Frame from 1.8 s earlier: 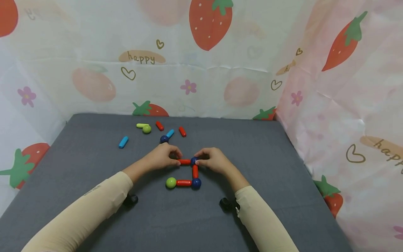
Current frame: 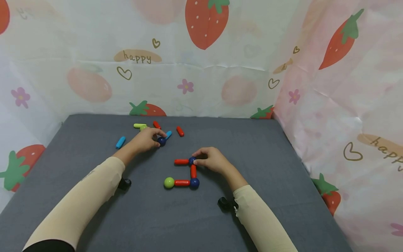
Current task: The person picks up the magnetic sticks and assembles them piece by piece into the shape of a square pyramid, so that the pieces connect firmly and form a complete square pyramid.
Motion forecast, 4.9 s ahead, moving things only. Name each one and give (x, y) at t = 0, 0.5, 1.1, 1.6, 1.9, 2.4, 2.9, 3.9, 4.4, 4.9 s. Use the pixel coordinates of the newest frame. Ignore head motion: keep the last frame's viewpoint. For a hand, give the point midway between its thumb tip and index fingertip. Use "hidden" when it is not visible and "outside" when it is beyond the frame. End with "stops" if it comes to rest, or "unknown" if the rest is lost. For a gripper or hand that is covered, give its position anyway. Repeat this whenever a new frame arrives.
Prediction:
dark blue magnetic ball: (161, 141) (163, 144) (162, 148) (164, 151) (167, 159) (170, 162) stops
left hand: (164, 140) (166, 141) (165, 145) (167, 149) (170, 156) (172, 158) (171, 158) (160, 146) (135, 138) (126, 137)

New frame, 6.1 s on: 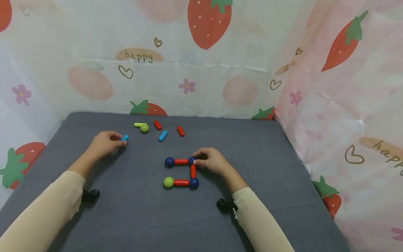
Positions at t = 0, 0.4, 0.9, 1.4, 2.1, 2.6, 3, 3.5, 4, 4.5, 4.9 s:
light blue magnetic stick: (125, 139) (133, 141) (144, 149) (154, 158) (163, 164) (167, 169) (169, 173) stops
left hand: (129, 140) (137, 141) (147, 147) (156, 155) (163, 160) (167, 165) (170, 169) (170, 169) (169, 170) stops

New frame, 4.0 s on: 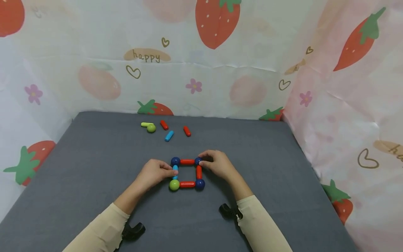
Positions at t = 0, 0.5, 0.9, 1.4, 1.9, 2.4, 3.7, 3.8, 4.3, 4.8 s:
light blue magnetic stick: (169, 136) (169, 136) (169, 136) (169, 136) (169, 136) (170, 134) (172, 133) (171, 132) (172, 140) (170, 156)
left hand: (175, 170) (174, 170) (173, 169) (168, 152) (168, 136) (170, 134) (172, 134) (172, 134) (172, 141) (171, 157)

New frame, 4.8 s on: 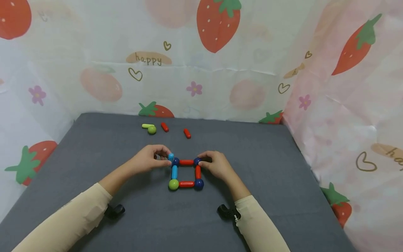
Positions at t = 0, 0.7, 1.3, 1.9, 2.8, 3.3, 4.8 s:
magnetic stick-and-ball frame: (186, 174) (186, 174) (186, 174) (186, 174) (188, 172) (189, 172) (196, 167)
dark blue magnetic ball: (176, 162) (176, 162) (176, 162) (176, 162) (176, 162) (176, 162) (185, 177)
light blue magnetic stick: (174, 172) (174, 172) (174, 172) (174, 172) (177, 170) (177, 170) (196, 178)
light blue magnetic stick: (171, 157) (174, 175) (174, 177) (174, 176) (178, 177) (178, 177) (210, 171)
left hand: (171, 158) (174, 174) (175, 174) (173, 163) (176, 159) (176, 159) (184, 173)
right hand: (196, 158) (196, 158) (196, 157) (196, 157) (196, 156) (199, 173) (204, 153)

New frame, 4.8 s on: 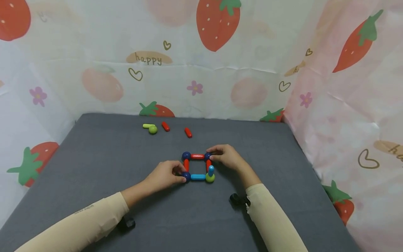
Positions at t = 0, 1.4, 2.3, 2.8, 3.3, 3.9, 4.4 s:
red magnetic stick: (188, 132) (189, 133) (191, 133) (187, 132) (187, 140) (189, 163) (186, 169)
left hand: (185, 173) (189, 132) (190, 135) (188, 134) (187, 142) (189, 161) (187, 167)

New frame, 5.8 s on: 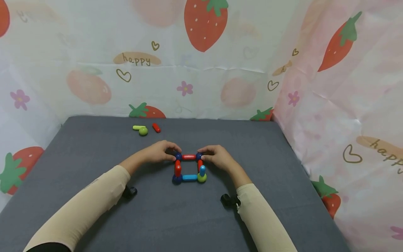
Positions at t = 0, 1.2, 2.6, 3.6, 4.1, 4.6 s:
dark blue magnetic ball: (177, 179) (178, 181) (198, 180) stops
light blue magnetic stick: (190, 178) (190, 177) (198, 166) stops
light blue magnetic stick: (203, 171) (203, 168) (199, 152) stops
red magnetic stick: (178, 171) (179, 173) (199, 173) stops
left hand: (178, 153) (175, 157) (172, 175) (172, 175) (166, 152) (159, 127)
right hand: (197, 152) (200, 171) (196, 155) stops

